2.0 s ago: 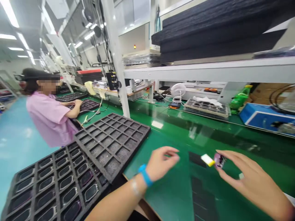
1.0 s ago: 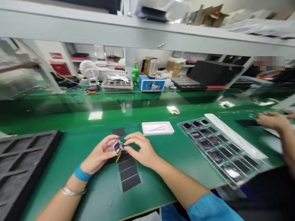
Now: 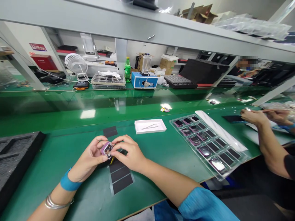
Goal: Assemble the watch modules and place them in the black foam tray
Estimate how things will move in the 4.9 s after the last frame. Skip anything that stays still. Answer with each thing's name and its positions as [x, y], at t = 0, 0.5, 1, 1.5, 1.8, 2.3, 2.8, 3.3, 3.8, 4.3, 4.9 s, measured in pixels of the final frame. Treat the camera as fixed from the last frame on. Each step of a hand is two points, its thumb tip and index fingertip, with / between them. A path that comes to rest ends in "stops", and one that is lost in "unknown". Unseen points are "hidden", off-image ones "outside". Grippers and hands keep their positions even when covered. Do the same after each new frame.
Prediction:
purple watch module with battery: [107, 149] [109, 146] [105, 142] [107, 146] [111, 149] [111, 150] [112, 149] [113, 150] [103, 144] [114, 156] [112, 154]
left hand: [109, 156]/[107, 140] [109, 149]/[108, 138] [104, 144]/[106, 134] [107, 149]/[108, 137] [111, 153]/[111, 140] [113, 153]/[111, 140] [114, 153]/[113, 140] [115, 156]/[113, 141] [102, 145]/[103, 134] [113, 155]/[118, 144] [117, 150]/[118, 146]
right hand: [111, 153]/[111, 153] [115, 149]/[116, 150] [133, 136]/[131, 136] [120, 144]/[116, 144] [118, 147]/[115, 148] [117, 148]/[113, 151] [118, 145]/[115, 147] [119, 145]/[116, 147] [114, 154]/[112, 148] [118, 146]/[112, 143] [114, 144]/[110, 138]

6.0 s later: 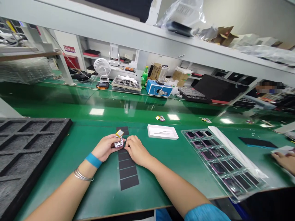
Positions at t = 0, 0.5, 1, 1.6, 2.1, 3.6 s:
purple watch module with battery: [118, 142] [123, 145] [118, 141] [121, 145] [123, 147] [124, 142]
left hand: [121, 139]/[122, 137] [128, 142]/[128, 139] [122, 138]/[122, 136] [126, 141]/[126, 138] [129, 143]/[129, 141] [129, 143]/[129, 135]
right hand: [126, 147]/[126, 148] [128, 146]/[130, 147] [125, 146]/[126, 147] [129, 145]/[130, 147] [125, 147]/[128, 144] [127, 144]/[127, 138]

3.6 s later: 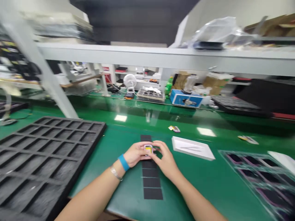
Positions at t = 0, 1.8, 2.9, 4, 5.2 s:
purple watch module with battery: [148, 149] [65, 165] [69, 163] [68, 164] [67, 164]
purple watch module with battery: [176, 130] [168, 131] [164, 126] [147, 158] [158, 157]
left hand: [153, 151]/[153, 144] [68, 169]/[65, 158] [72, 165]/[66, 155] stops
right hand: [151, 153]/[150, 146] [167, 132]/[167, 128] [162, 127]/[164, 125] [150, 159]/[148, 152] [153, 157]/[151, 151]

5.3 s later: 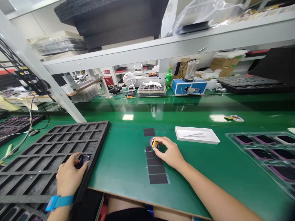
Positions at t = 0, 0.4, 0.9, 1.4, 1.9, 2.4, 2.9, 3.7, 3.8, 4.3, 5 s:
purple watch module with battery: [153, 143] [155, 141] [154, 137] [151, 138] [150, 140] [151, 140] [150, 139] [150, 141] [150, 141] [147, 136] [154, 145]
left hand: [87, 159]/[82, 154] [99, 151]/[92, 145] [151, 136]/[154, 132] [150, 140]/[151, 132] [152, 145]/[153, 134] [151, 146]/[153, 134] [151, 143]/[152, 134] [150, 144]/[151, 134] [151, 145]/[151, 134] [147, 138]/[148, 131] [155, 146]/[157, 139]
right hand: [156, 147]/[153, 141] [155, 144]/[154, 138] [155, 141]/[155, 135] [156, 142]/[154, 140] [154, 143]/[154, 145] [154, 145]/[155, 144] [156, 141]/[156, 143] [156, 141]/[154, 142] [156, 141]/[155, 142] [150, 144]/[151, 140] [157, 140]/[154, 139]

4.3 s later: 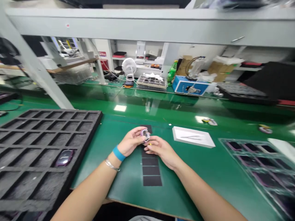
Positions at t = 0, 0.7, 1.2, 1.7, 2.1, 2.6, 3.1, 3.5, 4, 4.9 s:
purple watch module with battery: [146, 135] [153, 146] [148, 145] [140, 139] [140, 139] [145, 144] [145, 145] [145, 145] [148, 145] [141, 137]
left hand: [147, 138]/[147, 129] [153, 147]/[156, 139] [151, 141]/[153, 139] [142, 135]/[143, 133] [142, 136]/[143, 133] [149, 141]/[150, 138] [150, 141]/[151, 138] [150, 142]/[151, 140] [153, 146]/[153, 140] [142, 136]/[141, 125]
right hand: [148, 144]/[148, 139] [156, 141]/[154, 139] [153, 138]/[151, 133] [147, 146]/[146, 145] [147, 146]/[146, 147] [149, 145]/[152, 145] [148, 145]/[150, 144] [150, 142]/[150, 134] [151, 140]/[150, 140] [150, 143]/[152, 130]

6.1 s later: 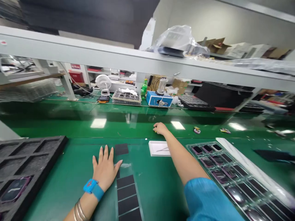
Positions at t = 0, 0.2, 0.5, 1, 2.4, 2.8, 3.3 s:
pale pink watch module with battery: [155, 128] [155, 130] [152, 131] [133, 168] [131, 177] [133, 174] [131, 171]
left hand: [119, 159]/[112, 148] [120, 159]/[116, 147] [124, 157]/[123, 147] [128, 162]/[132, 152] [125, 173]/[126, 157] [126, 171]/[127, 156] [125, 167]/[126, 154]
right hand: [153, 128]/[155, 126] [151, 129]/[152, 128] [149, 133]/[148, 130] [131, 166]/[127, 155] [129, 171]/[128, 171] [129, 170]/[129, 171] [161, 151]/[157, 149]

